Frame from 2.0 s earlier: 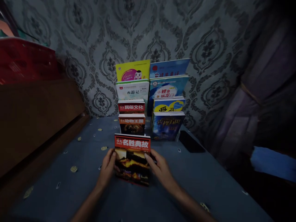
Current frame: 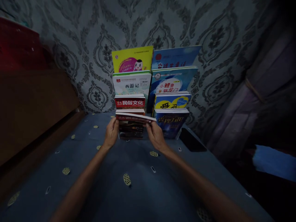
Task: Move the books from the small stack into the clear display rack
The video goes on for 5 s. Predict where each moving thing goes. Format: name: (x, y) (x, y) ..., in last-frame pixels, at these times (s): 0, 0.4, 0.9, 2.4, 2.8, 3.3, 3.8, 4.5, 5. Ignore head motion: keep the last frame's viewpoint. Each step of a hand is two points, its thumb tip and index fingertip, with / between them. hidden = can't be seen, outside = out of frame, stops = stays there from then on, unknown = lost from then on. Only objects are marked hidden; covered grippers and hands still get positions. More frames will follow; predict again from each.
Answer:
left hand: (118, 120)/(123, 121) (117, 119)/(122, 118) (119, 118)/(121, 124) (119, 123)/(119, 123) (119, 120)/(120, 108) (119, 118)/(120, 109) (119, 117)/(117, 109) stops
right hand: (147, 124)/(143, 124) (145, 123)/(142, 124) (145, 122)/(142, 123) (144, 126)/(143, 127) (144, 125)/(144, 123) (143, 127)/(142, 127) (143, 110)/(142, 109) stops

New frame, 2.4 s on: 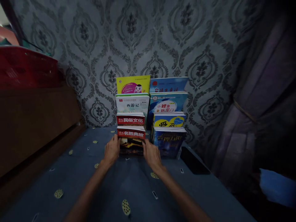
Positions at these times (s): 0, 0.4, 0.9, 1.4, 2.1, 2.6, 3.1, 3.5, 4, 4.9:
left hand: (119, 139)/(119, 139) (119, 136)/(121, 125) (120, 135)/(122, 125) (120, 134)/(118, 125) (119, 134)/(120, 127) (120, 132)/(119, 126) (121, 124)/(118, 116) (128, 127)/(125, 116) (128, 123)/(123, 111) (122, 97)/(119, 88)
right hand: (144, 143)/(143, 144) (144, 143)/(143, 141) (143, 145)/(142, 144) (143, 127)/(141, 126) (142, 129)/(139, 126) (142, 127)/(141, 125) (143, 123)/(141, 123) (143, 125)/(142, 122) (141, 125)/(143, 119) (161, 134)/(160, 124)

